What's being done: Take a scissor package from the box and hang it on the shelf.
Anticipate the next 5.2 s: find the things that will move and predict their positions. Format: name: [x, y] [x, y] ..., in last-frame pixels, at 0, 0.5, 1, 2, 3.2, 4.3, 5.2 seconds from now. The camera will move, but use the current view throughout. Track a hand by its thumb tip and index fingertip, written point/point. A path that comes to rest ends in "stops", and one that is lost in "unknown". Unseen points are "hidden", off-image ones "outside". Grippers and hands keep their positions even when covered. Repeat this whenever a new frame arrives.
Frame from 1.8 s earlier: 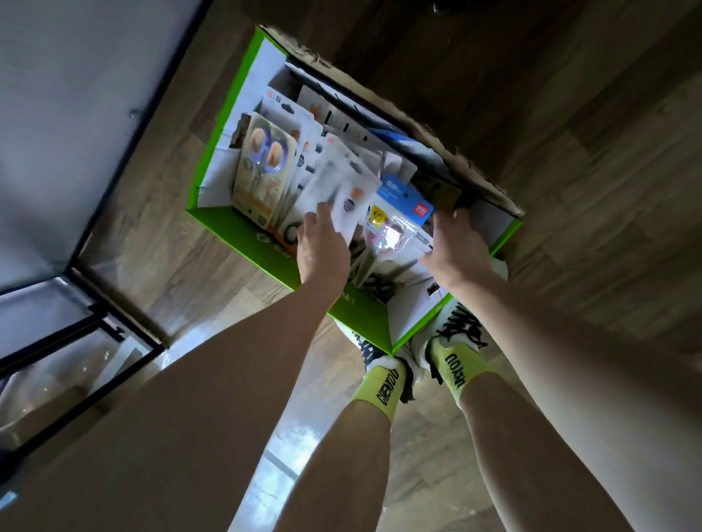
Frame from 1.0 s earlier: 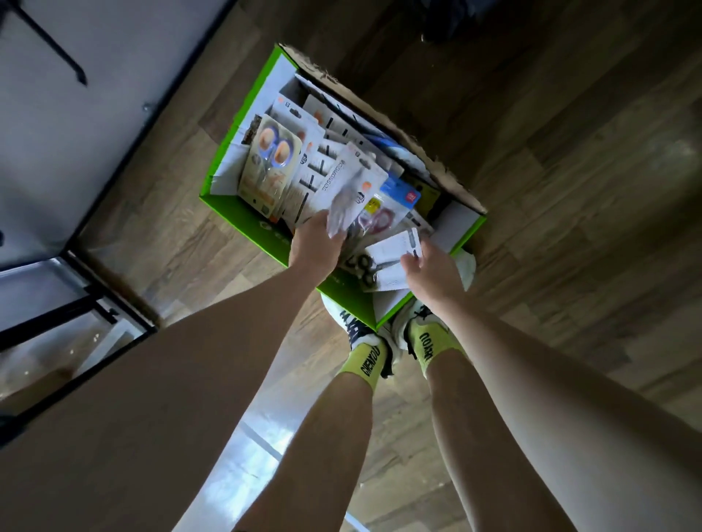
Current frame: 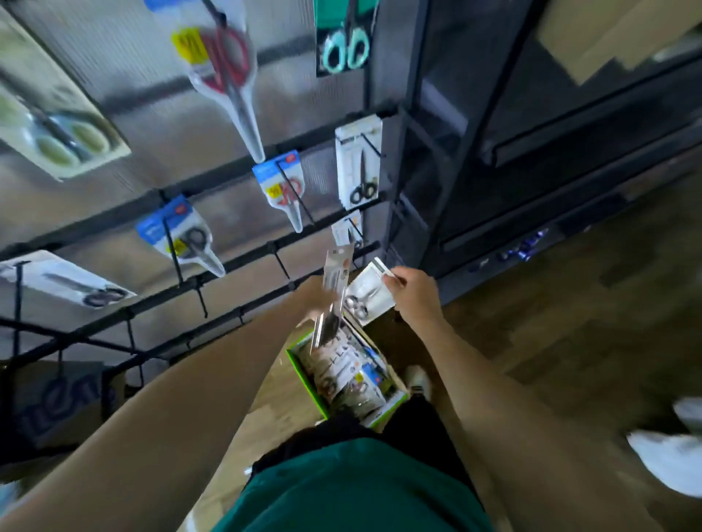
white and orange pack of black scissors: [331, 296] [336, 253] [344, 242] [347, 216] [373, 200] [363, 173] [363, 173]
small white pack of gray scissors: [367, 292] [384, 225] [388, 202] [370, 173] hidden hidden hidden
left hand: [337, 296]/[330, 294] [349, 249]/[345, 245] [359, 239]/[353, 231] [362, 206]/[354, 201] [377, 175]/[377, 186] [372, 273]/[359, 270] [351, 381]/[345, 373]
right hand: [386, 277]/[390, 285] [399, 194]/[395, 196] [393, 160]/[394, 167] [372, 140]/[370, 146] [385, 111]/[397, 133] [403, 275]/[417, 268] [365, 398]/[376, 394]

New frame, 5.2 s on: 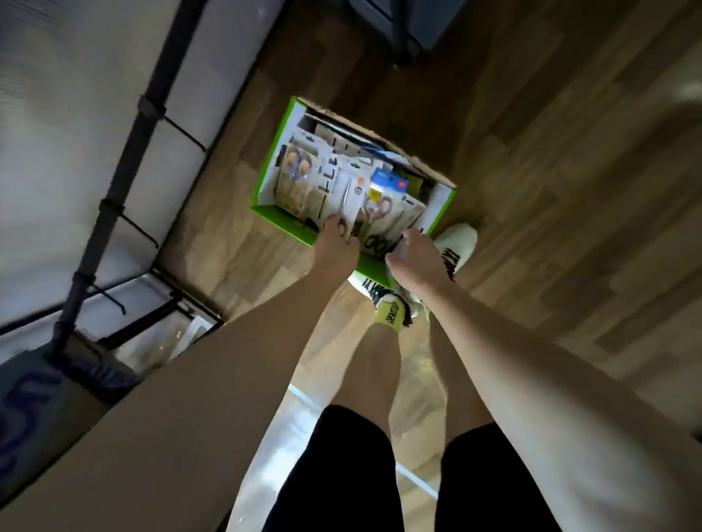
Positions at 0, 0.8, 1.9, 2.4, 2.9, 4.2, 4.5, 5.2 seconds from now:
beige pack of blue-orange scissors: [295, 179] [295, 176] [313, 224] [277, 235] hidden hidden hidden hidden
white and orange pack of black scissors: [347, 200] [345, 197] [366, 219] [362, 207] hidden hidden hidden hidden
left hand: [353, 238]/[340, 225] [300, 197]/[285, 183] [317, 227]/[308, 222] [271, 243]/[276, 229] unknown
right hand: [388, 253]/[405, 233] [341, 211]/[360, 198] [369, 228]/[381, 210] [370, 209]/[372, 203] unknown

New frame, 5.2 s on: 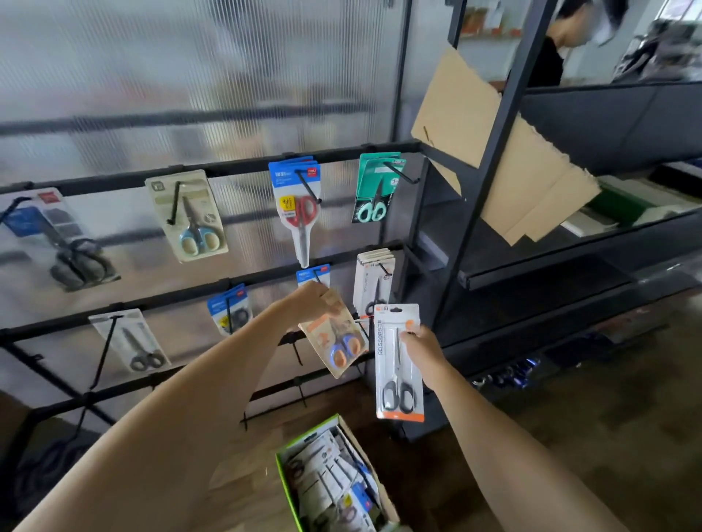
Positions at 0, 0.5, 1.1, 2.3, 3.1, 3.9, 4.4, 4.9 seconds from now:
beige pack of blue-orange scissors: [333, 333] [349, 312] [347, 304] [349, 309] [323, 304] [205, 276] [208, 267] [211, 266]
white and orange pack of black scissors: [398, 362] [412, 330] [402, 314] [378, 287] stops
left hand: [338, 308]/[334, 307] [358, 292]/[352, 288] [356, 288]/[348, 285] [351, 289]/[349, 287] [323, 276]/[310, 278] [137, 285]/[139, 282] [156, 255]/[162, 250] [156, 255]/[157, 255]
right hand: [406, 335]/[401, 327] [416, 301]/[410, 303] [403, 289]/[400, 295] [388, 304]/[391, 306] [347, 316]/[342, 310] [220, 297]/[222, 290] [214, 296]/[218, 285] [211, 296]/[219, 286]

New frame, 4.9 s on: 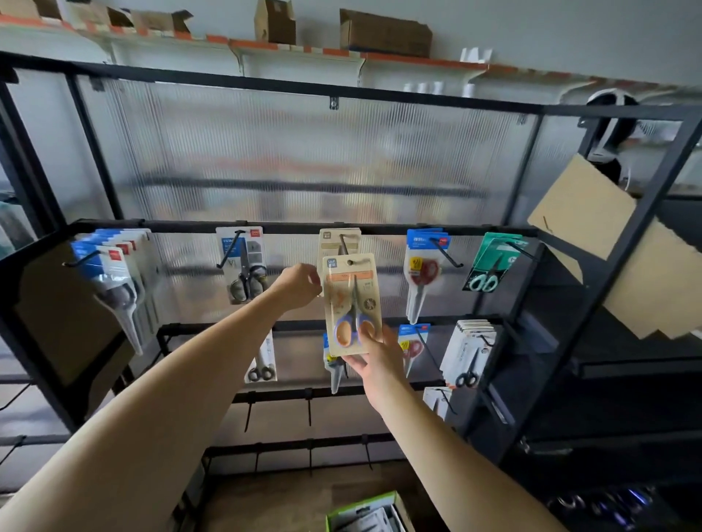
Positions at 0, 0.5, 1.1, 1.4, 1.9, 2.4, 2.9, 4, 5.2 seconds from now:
beige pack of blue-orange scissors: [352, 304] [349, 277] [338, 265] stops
left hand: [318, 287]/[318, 287] [308, 290]/[313, 290] [309, 313]/[314, 313] [339, 340]/[345, 340] [402, 420]/[403, 418] [434, 487]/[433, 485] outside outside outside
right hand: [358, 327]/[361, 321] [354, 295]/[357, 297] [356, 328]/[351, 333] [370, 395]/[376, 398] [432, 476]/[439, 480] [472, 523]/[487, 519] outside outside outside

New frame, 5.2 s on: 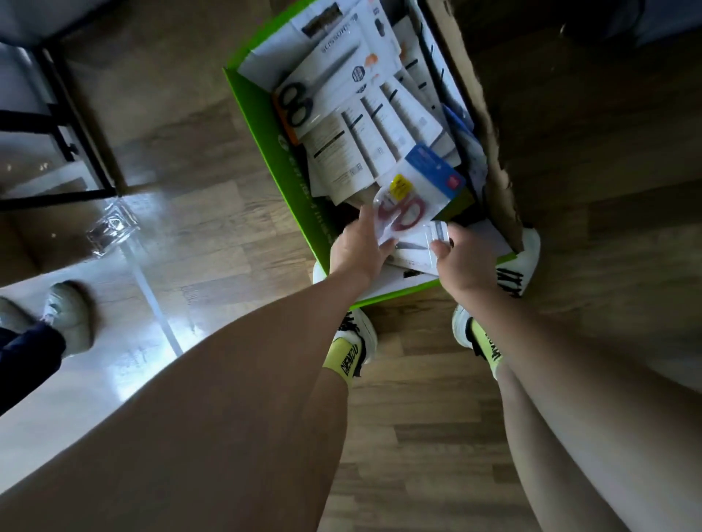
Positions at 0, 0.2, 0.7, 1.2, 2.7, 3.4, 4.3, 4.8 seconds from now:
blue-topped pack of pink scissors: [408, 201] [386, 211] [354, 229] hidden hidden hidden hidden hidden
small white pack of gray scissors: [417, 248] [425, 245] [479, 298] hidden hidden hidden hidden hidden
left hand: [393, 236]/[373, 216] [379, 249]/[356, 237] [297, 293]/[317, 280] unknown
right hand: [438, 239]/[442, 247] [454, 236]/[455, 239] [534, 279]/[541, 322] unknown

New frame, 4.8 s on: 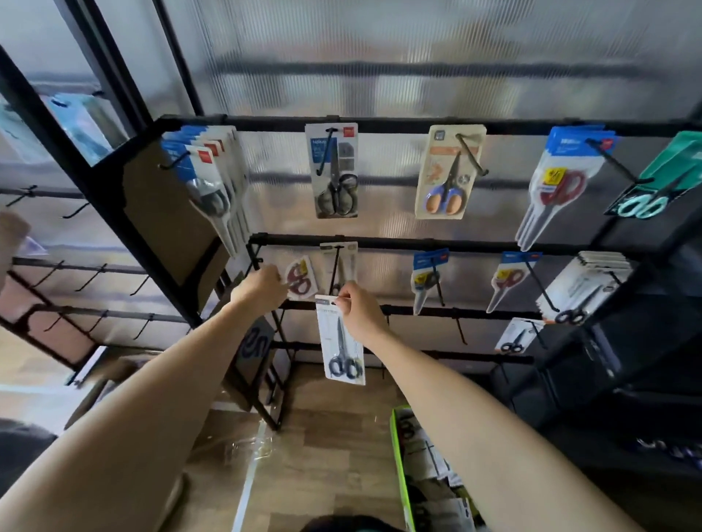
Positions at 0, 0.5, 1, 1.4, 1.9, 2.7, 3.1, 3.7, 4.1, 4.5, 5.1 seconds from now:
blue-topped pack of pink scissors: [298, 279] [299, 275] [303, 274] [299, 282] [354, 329] [470, 333] [580, 311] [645, 272] [629, 238] [614, 230] [573, 188]
small white pack of gray scissors: [341, 339] [319, 331] [336, 274] [335, 276] [343, 274] stops
left hand: [287, 282]/[278, 286] [291, 277]/[283, 278] [291, 276]/[287, 275] [288, 284]/[281, 282] [330, 336]/[329, 333] [442, 357]/[444, 359] [504, 339]/[502, 340] [546, 254]/[553, 246] [566, 204]/[555, 193] [552, 214]/[550, 202] [521, 239]/[517, 235]
right hand: [341, 297]/[341, 301] [333, 291]/[333, 297] [339, 255]/[340, 261] [352, 265]/[354, 263] [367, 331]/[376, 325] [510, 311]/[511, 311] [590, 279]/[581, 278] [661, 220]/[665, 225] [651, 179]/[658, 183] [643, 174]/[654, 182] [601, 142]/[601, 160]

